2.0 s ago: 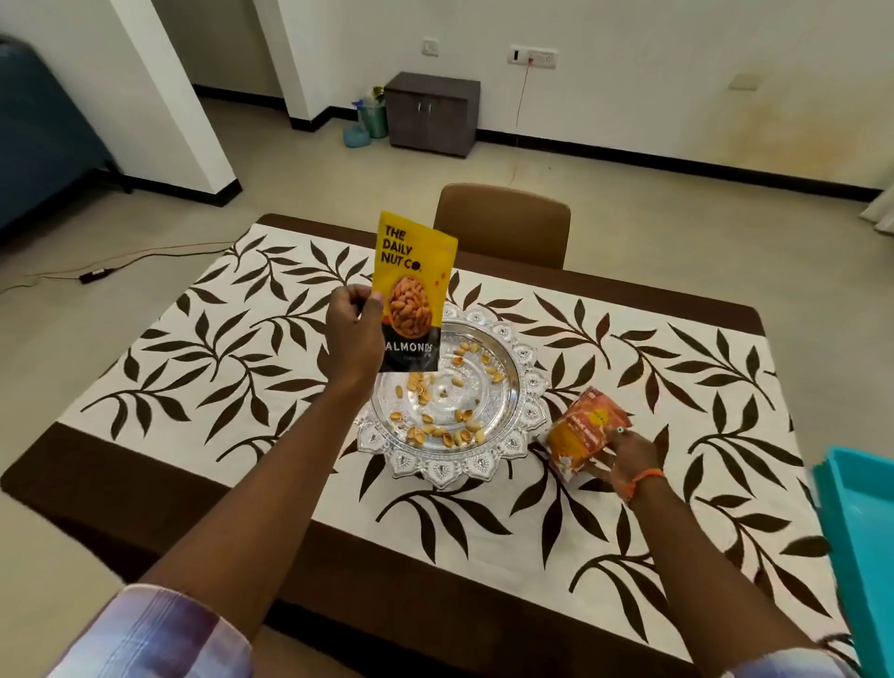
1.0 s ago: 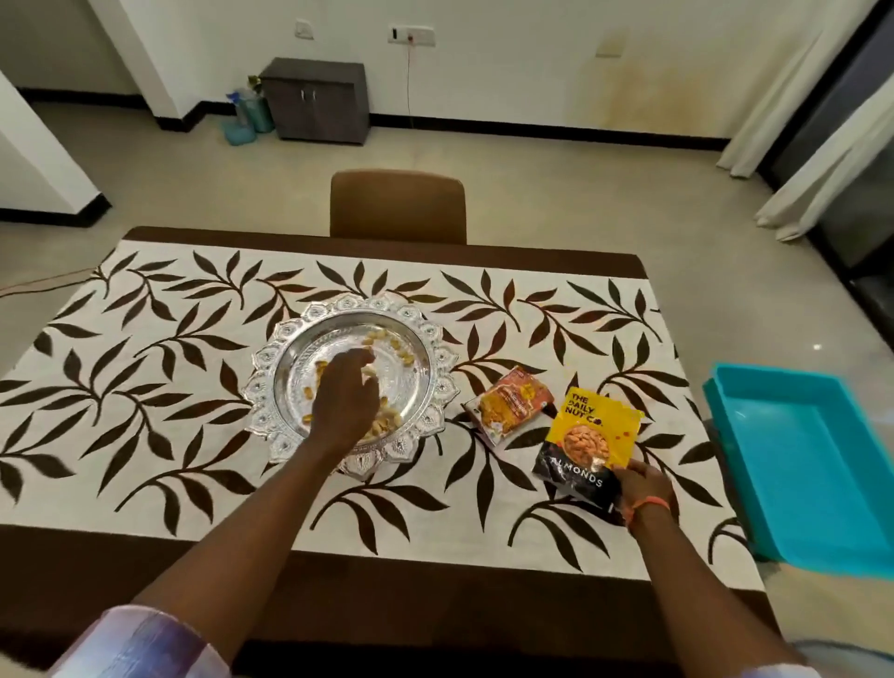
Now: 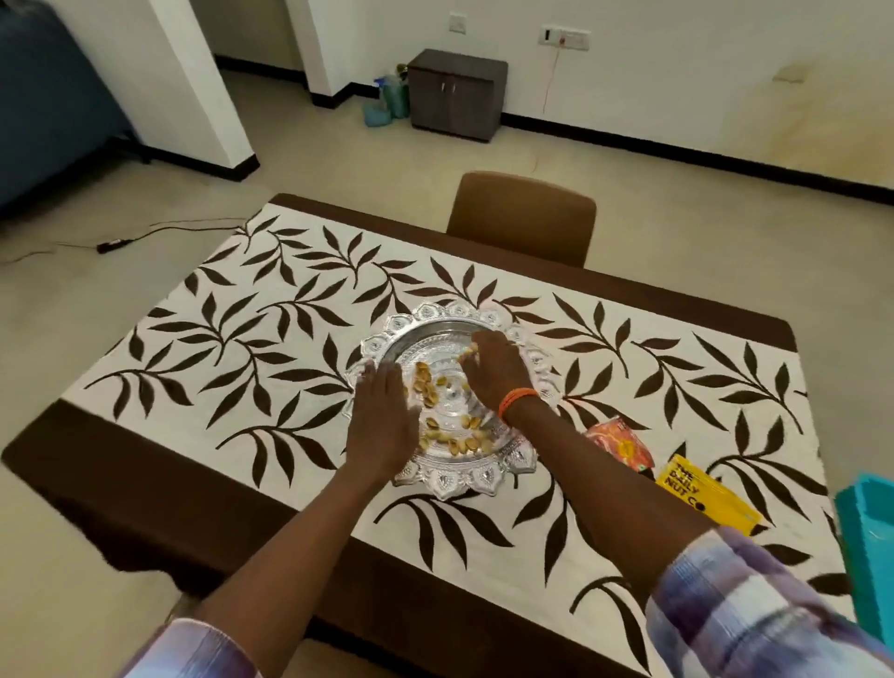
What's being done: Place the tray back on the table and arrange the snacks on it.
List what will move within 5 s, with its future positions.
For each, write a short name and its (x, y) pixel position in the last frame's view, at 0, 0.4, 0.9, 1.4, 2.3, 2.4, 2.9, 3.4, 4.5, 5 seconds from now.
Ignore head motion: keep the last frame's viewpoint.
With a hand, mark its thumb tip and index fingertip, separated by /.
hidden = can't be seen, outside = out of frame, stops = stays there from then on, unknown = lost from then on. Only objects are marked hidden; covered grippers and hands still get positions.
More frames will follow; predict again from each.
handful of nut shells: (447, 417) (449, 376) (449, 431) (445, 428) (450, 447) (454, 445) (430, 447) (428, 460) (361, 420) (346, 411)
left hand: (413, 403)/(392, 360) (380, 405)/(385, 355) (413, 408)/(416, 373) (432, 421)/(451, 378) (425, 418)/(435, 396) (430, 427)/(438, 402) (403, 423)/(424, 383) (414, 393)/(427, 379) (371, 379)/(397, 381) (365, 374)/(393, 373)
right hand: (465, 357)/(475, 338) (404, 413)/(390, 394) (495, 388)/(472, 370) (483, 408)/(470, 392) (494, 423)/(476, 392) (510, 433)/(485, 397) (481, 446)/(435, 401) (469, 413)/(462, 411) (464, 431)/(457, 418) (441, 449)/(400, 436)

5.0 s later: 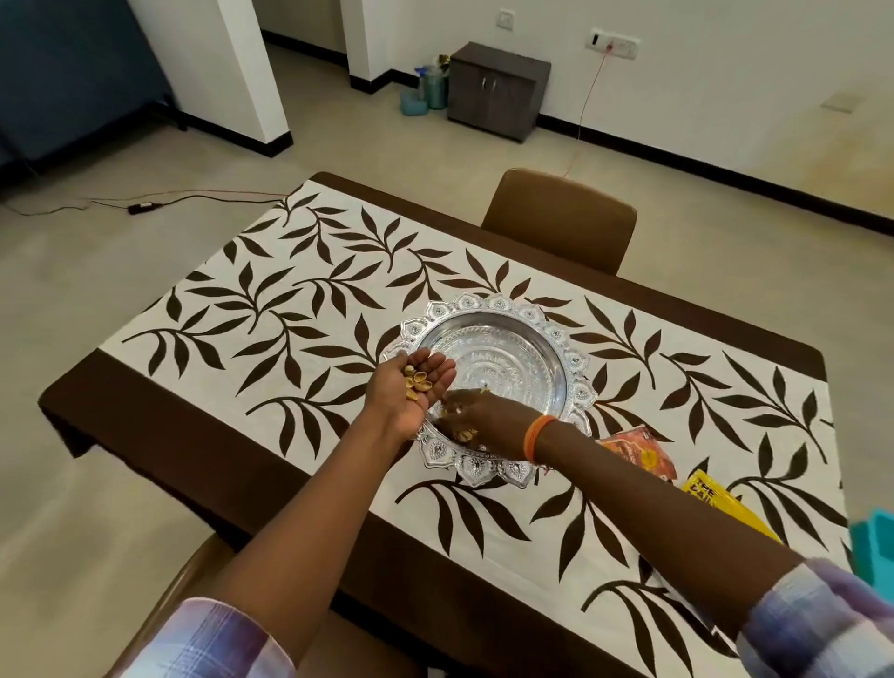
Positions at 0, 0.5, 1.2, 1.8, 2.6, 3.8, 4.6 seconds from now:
handful of nut shells: (416, 382) (440, 393) (459, 374) (420, 376) (419, 377) (397, 365) (421, 382)
left hand: (406, 355)/(435, 356) (429, 364)/(458, 367) (451, 356)/(469, 351) (411, 354)/(430, 356) (410, 354)/(426, 358) (392, 344)/(404, 344) (412, 359)/(429, 361)
right hand: (473, 435)/(433, 419) (492, 402)/(485, 389) (494, 346)/(475, 335) (461, 417)/(451, 403) (482, 411)/(476, 409) (439, 400)/(433, 397) (508, 437)/(499, 409)

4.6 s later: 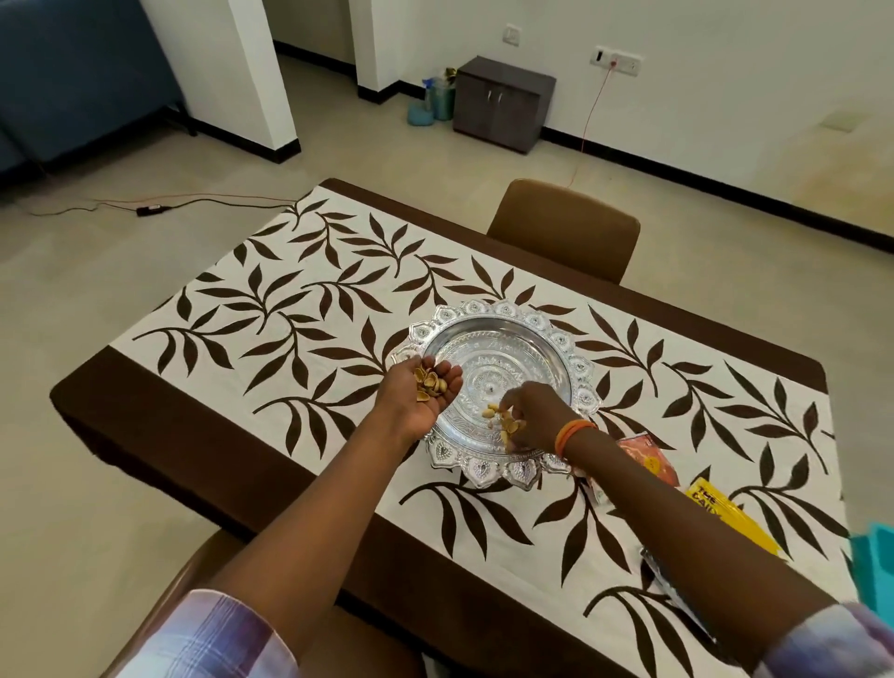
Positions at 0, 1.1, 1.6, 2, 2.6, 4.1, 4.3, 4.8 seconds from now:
handful of nut shells: (429, 383) (433, 384) (441, 385) (451, 394) (468, 398) (425, 373) (431, 374) (444, 384)
left hand: (420, 360)/(438, 363) (424, 362)/(440, 365) (433, 365)/(446, 367) (443, 374)/(458, 375) (468, 383)/(490, 375) (419, 352)/(434, 352) (421, 352)/(441, 354) (433, 362)/(451, 364)
right hand: (514, 440)/(505, 412) (498, 433)/(479, 386) (481, 429)/(479, 426) (505, 402)/(503, 391) (477, 380)/(461, 376) (469, 424)/(444, 399) (476, 428)/(470, 425) (493, 431)/(487, 427)

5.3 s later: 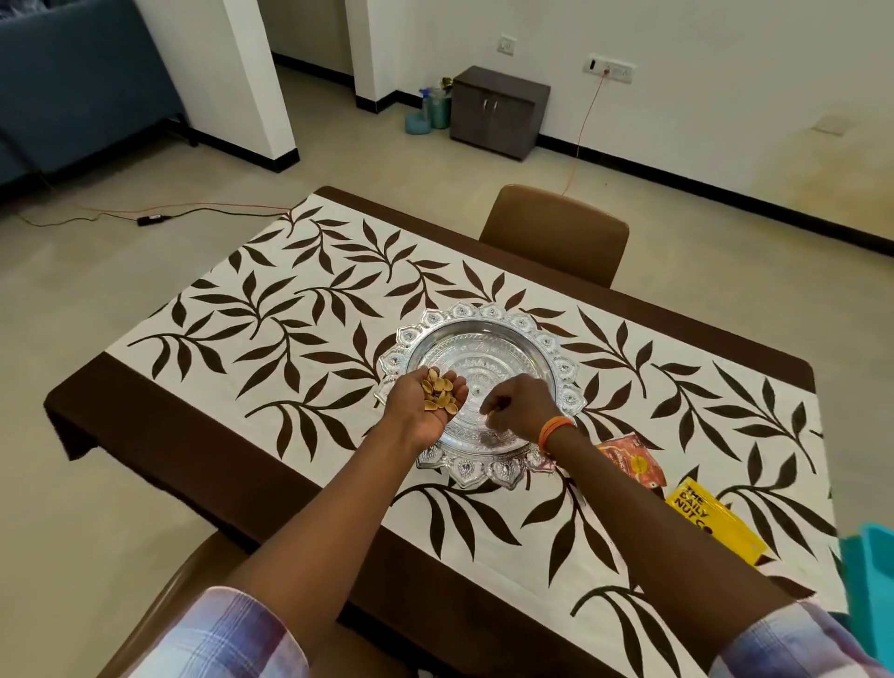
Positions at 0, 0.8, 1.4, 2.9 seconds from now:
handful of nut shells: (439, 393) (457, 392) (438, 392) (432, 382)
right hand: (494, 423)/(486, 412) (489, 365)/(485, 352) (475, 435)/(473, 434) (490, 429)/(487, 420)

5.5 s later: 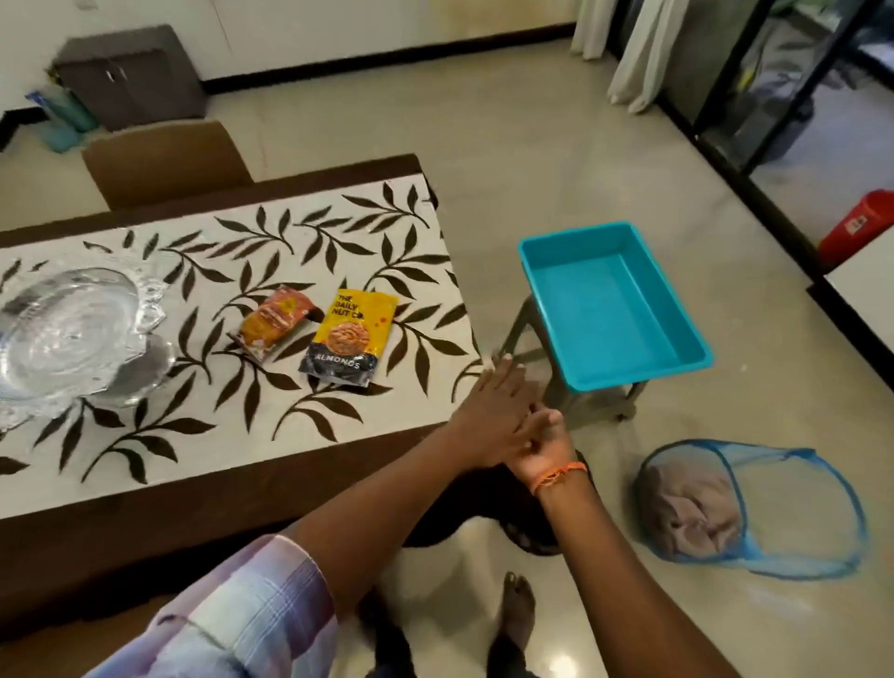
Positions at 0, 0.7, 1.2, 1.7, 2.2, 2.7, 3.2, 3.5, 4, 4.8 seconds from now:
yellow almond pouch: (348, 338) (348, 338) (348, 338) (348, 338) (355, 335) (353, 295) (121, 262) (30, 310) (35, 316) (31, 318)
handful of nut shells: hidden (566, 488) (541, 468) (528, 470) hidden hidden hidden hidden hidden hidden
left hand: (551, 411)/(535, 380) (513, 426)/(501, 402) (519, 425)/(505, 384) (365, 383)/(348, 375) (318, 353)/(301, 348) (308, 324)/(304, 321) (50, 312)/(56, 312) outside outside (279, 325)/(248, 305)
right hand: (526, 409)/(516, 403) (577, 482)/(567, 481) (577, 454)/(568, 462) (480, 341)/(472, 350) (365, 350)/(364, 351) (360, 324)/(365, 314) (156, 285)/(149, 278) (66, 324)/(65, 324) (65, 305)/(78, 292) (292, 319)/(295, 321)

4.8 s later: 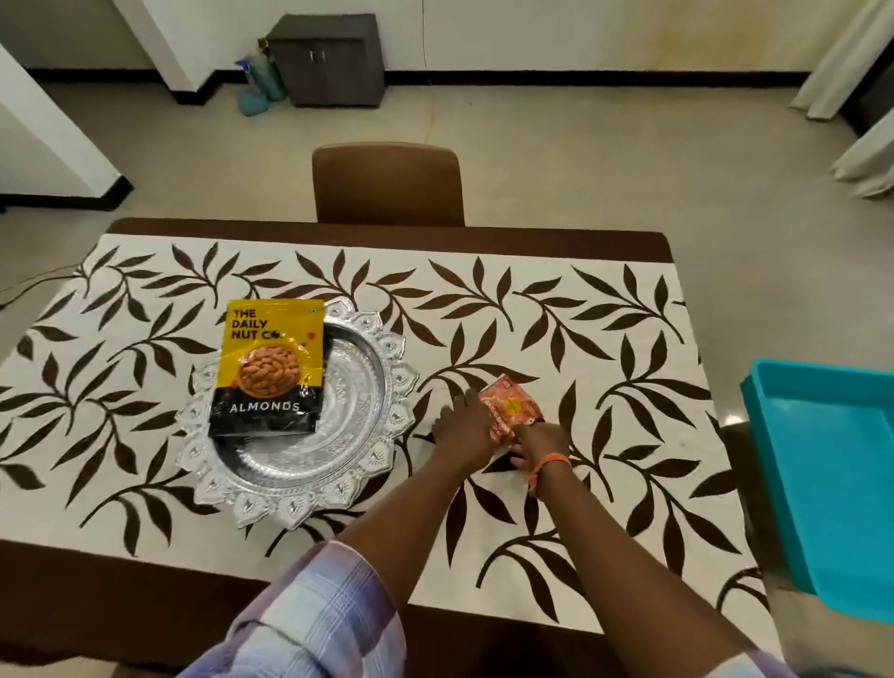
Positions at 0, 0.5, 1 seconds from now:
small orange-red snack packet: (507, 411) (513, 342) (357, 359)
left hand: (510, 441)/(469, 395) (495, 380)/(468, 332) (339, 408)/(337, 381)
right hand: (515, 428)/(512, 425) (509, 345)/(515, 333) (370, 363)/(381, 358)

